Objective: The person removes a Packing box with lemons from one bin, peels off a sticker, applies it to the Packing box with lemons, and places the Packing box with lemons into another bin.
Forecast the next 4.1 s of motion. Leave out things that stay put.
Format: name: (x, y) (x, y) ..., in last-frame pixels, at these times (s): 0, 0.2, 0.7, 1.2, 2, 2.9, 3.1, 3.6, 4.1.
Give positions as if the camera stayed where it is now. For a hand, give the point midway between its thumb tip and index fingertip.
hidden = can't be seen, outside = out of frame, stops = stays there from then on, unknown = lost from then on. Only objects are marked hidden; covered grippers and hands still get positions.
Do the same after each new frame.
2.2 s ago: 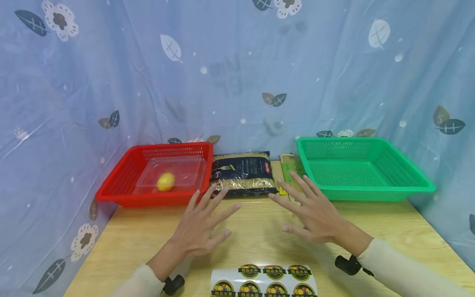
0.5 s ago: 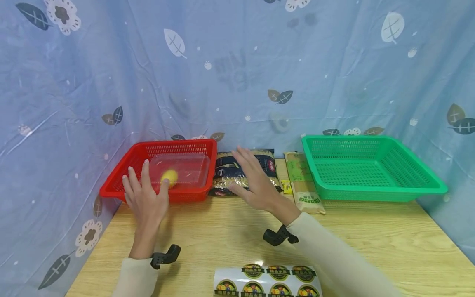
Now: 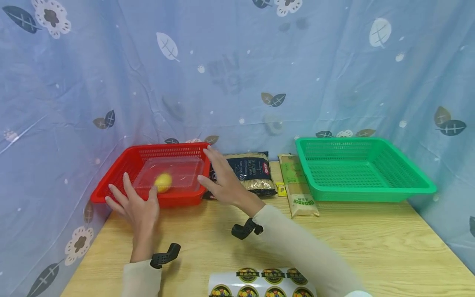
clear plastic box with lemon: (169, 174) (169, 174) (169, 174) (169, 174) (169, 174) (163, 175) (163, 174) (162, 174) (159, 173)
left hand: (138, 181) (133, 183) (121, 190) (116, 197) stops
right hand: (202, 162) (197, 161) (185, 158) (183, 152) (188, 153) (185, 165) (188, 163) (186, 168) (184, 169)

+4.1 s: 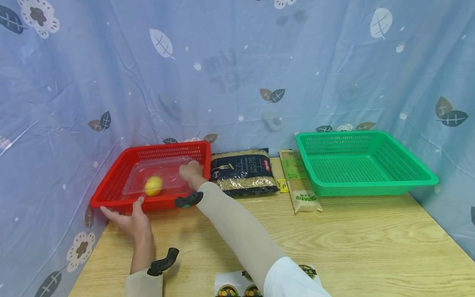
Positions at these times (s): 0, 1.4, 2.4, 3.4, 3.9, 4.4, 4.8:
clear plastic box with lemon: (159, 175) (157, 167) (181, 160) (236, 166) (249, 178) (254, 190) (258, 200)
right hand: (184, 169) (184, 154) (217, 151) (270, 157) (284, 169) (288, 183) (291, 191)

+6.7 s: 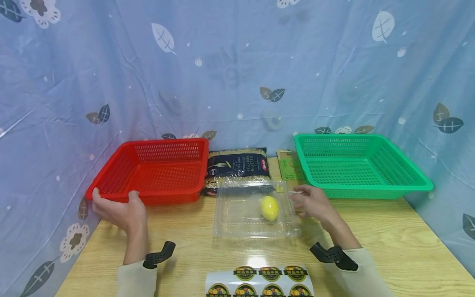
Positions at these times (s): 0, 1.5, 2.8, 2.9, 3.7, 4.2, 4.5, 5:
white sheet of stickers: (259, 283) (259, 283) (259, 283) (259, 283) (255, 292) stops
left hand: (110, 190) (199, 212) (238, 269) (239, 272) (241, 276) (236, 273) stops
right hand: (293, 192) (286, 216) (252, 264) (252, 266) (247, 276) stops

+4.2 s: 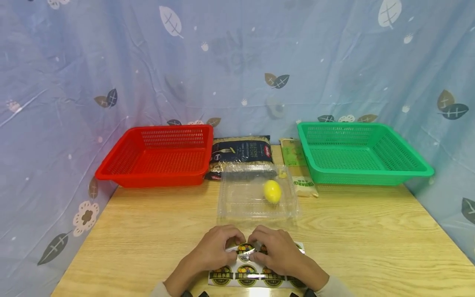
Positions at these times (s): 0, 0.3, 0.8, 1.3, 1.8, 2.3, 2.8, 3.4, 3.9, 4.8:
round black and yellow sticker: (245, 251) (245, 252) (244, 253) (244, 253) (244, 249) (249, 238) (250, 225) (253, 207) (253, 195) (258, 182)
left hand: (239, 252) (239, 251) (238, 249) (238, 247) (239, 248) (240, 245) (236, 228) (245, 207) (248, 193) (251, 184)
right hand: (251, 254) (251, 253) (251, 253) (251, 252) (252, 248) (258, 237) (260, 227) (262, 208) (261, 196) (265, 179)

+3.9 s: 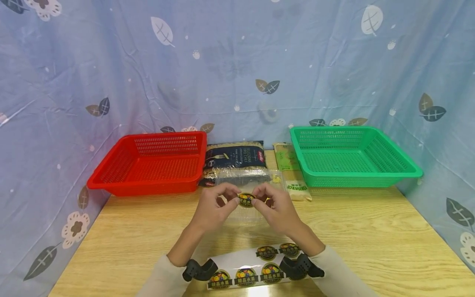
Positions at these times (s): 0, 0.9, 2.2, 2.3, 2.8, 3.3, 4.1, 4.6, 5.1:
round black and yellow sticker: (246, 200) (251, 187) stops
left hand: (241, 198) (245, 189) (246, 192) (246, 192) (245, 191) (245, 191) (244, 189) (242, 187) (231, 182)
right hand: (254, 200) (258, 183) (257, 191) (257, 191) (256, 192) (254, 193) (254, 188) (258, 184) (267, 178)

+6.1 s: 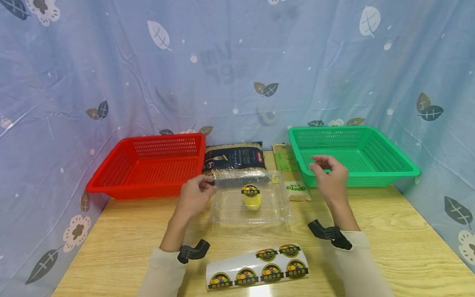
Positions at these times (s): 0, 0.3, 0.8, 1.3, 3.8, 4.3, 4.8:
clear plastic box with lemon: (249, 199) (249, 199) (250, 198) (250, 199) (279, 153) (308, 136) (330, 140)
round black and yellow sticker: (251, 191) (251, 191) (250, 191) (251, 191) (276, 143) (303, 128) (327, 131)
left hand: (216, 185) (218, 186) (218, 189) (218, 190) (244, 146) (269, 131) (294, 132)
right hand: (314, 160) (347, 157) (379, 167) (384, 175) unknown

